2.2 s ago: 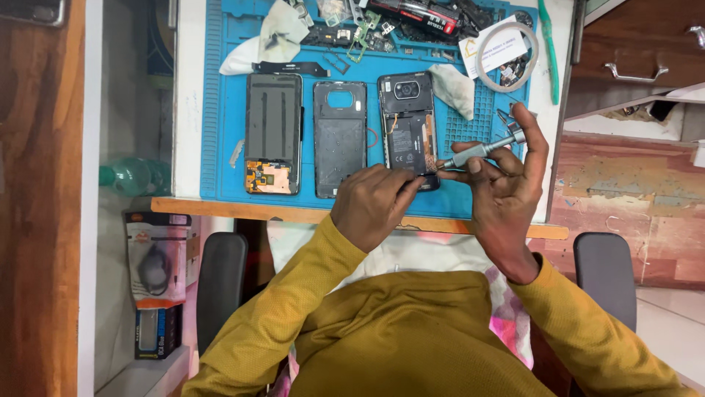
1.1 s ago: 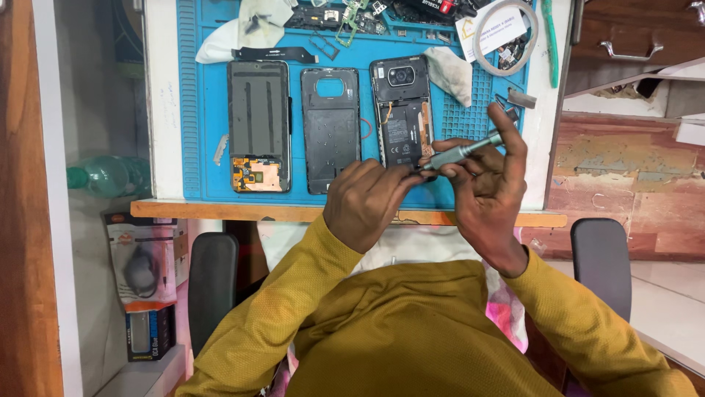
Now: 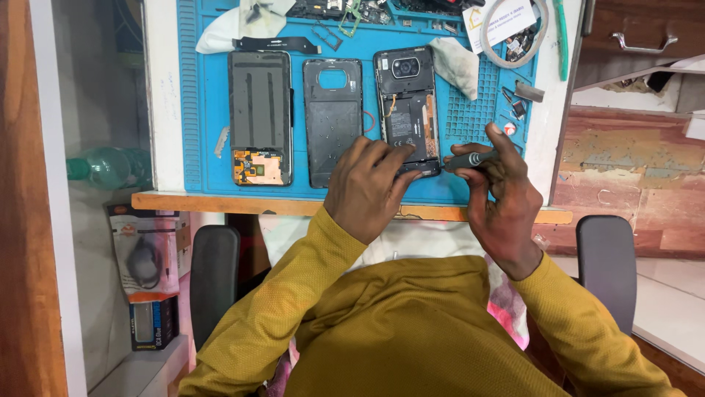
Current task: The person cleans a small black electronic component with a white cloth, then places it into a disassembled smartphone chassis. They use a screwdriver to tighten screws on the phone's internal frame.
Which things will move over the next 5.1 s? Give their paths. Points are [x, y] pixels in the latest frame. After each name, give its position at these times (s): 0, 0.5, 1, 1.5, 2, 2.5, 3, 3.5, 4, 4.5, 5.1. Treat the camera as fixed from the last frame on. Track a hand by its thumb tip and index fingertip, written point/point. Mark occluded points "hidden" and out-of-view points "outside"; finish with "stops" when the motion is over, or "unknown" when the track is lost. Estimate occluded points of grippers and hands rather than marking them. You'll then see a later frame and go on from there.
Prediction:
silver precision screwdriver: [467, 161] [463, 163] [459, 163] [456, 166] [463, 160] [408, 176] [460, 143] [436, 147] [441, 147] [443, 148] [415, 174]
left hand: [418, 178]/[408, 148] [411, 188]/[422, 179] [432, 198]/[420, 180] [420, 205]/[414, 185] [282, 123]/[278, 122] [314, 133]/[304, 127] [394, 196]/[383, 168] [395, 207]/[386, 169] [395, 203]/[386, 170] [393, 206]/[391, 182] [394, 205]/[385, 182]
right hand: [468, 163]/[494, 124] [470, 168]/[474, 137] [467, 167]/[469, 139] [471, 171]/[463, 146] [469, 163]/[480, 128] [408, 186]/[422, 140] [453, 150]/[486, 95] [422, 157]/[457, 99] [429, 156]/[466, 100] [430, 157]/[472, 100] [424, 178]/[417, 159]

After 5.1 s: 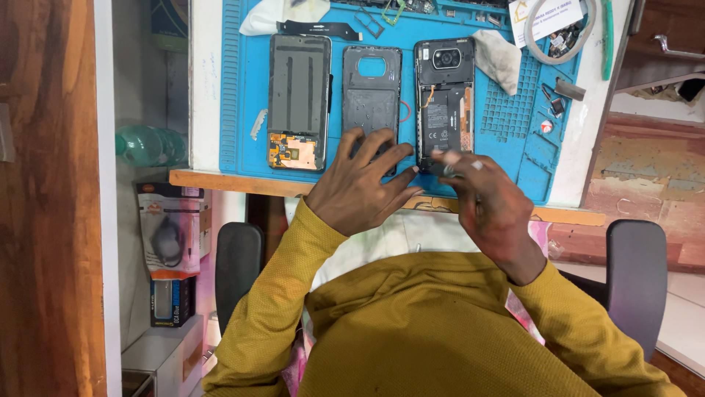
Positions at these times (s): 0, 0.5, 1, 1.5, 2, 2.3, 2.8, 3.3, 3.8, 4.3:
silver precision screwdriver: [443, 168] [445, 168] [441, 168] [441, 166] [444, 168] [446, 167] [442, 170] [430, 168] stops
left hand: [416, 199]/[409, 175] [397, 170]/[385, 155] [347, 125]/[339, 118] [352, 129]/[344, 122] [365, 137]/[355, 130] stops
right hand: [450, 173]/[449, 152] [444, 179]/[448, 148] [436, 180]/[443, 145] [462, 173]/[444, 148] [442, 173]/[441, 158] [463, 171]/[443, 155] [467, 180]/[451, 154] [451, 175]/[438, 164] [436, 180]/[436, 158] [448, 183]/[437, 167]

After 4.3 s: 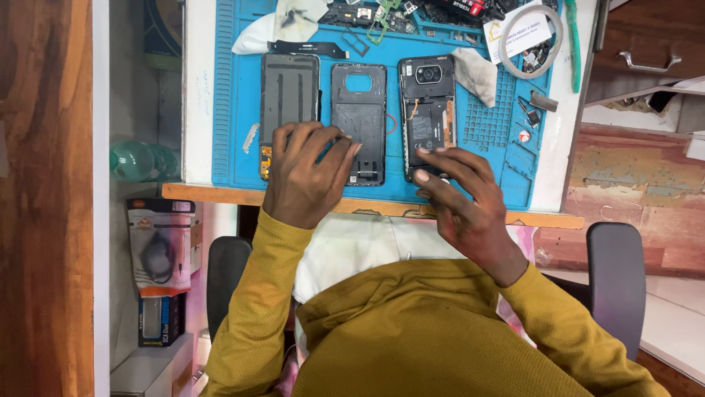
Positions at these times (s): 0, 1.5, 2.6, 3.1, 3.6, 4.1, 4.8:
silver precision screwdriver: [418, 174] [417, 136] [423, 137] [426, 136] [425, 138] [493, 143] [480, 151]
left hand: [356, 149]/[345, 143] [381, 178]/[368, 152] [372, 166]/[372, 153] [368, 164]/[371, 152] [374, 167]/[369, 155] [373, 175]/[381, 164] [386, 186]/[395, 172]
right hand: [438, 190]/[426, 174] [414, 143]/[449, 93] [420, 142]/[458, 93] [420, 142]/[460, 92] [420, 145]/[463, 94] [486, 147]/[524, 101] [472, 158]/[507, 109]

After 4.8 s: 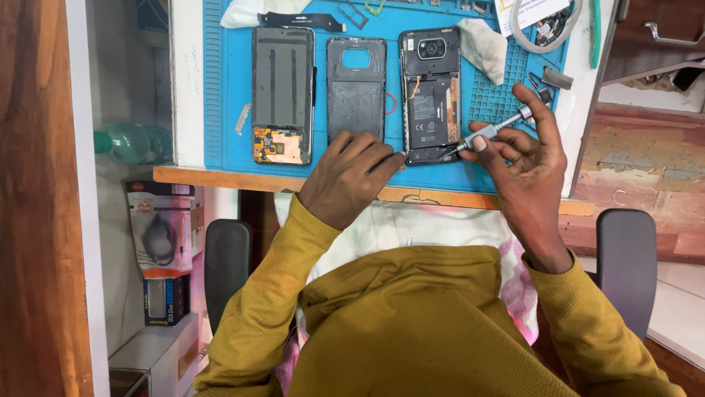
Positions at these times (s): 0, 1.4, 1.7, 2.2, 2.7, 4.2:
silver precision screwdriver: [487, 133] [459, 158] [467, 155] [469, 157] [472, 156] [474, 151]
left hand: [387, 170]/[396, 155] [399, 180]/[405, 167] [416, 196]/[425, 180] [408, 180]/[411, 168] [413, 176]/[409, 162] [423, 175]/[417, 164]
right hand: [479, 141]/[518, 88] [450, 169]/[465, 145] [460, 163]/[478, 133] [482, 167]/[482, 141] [481, 163]/[483, 136] [467, 158]/[521, 105]

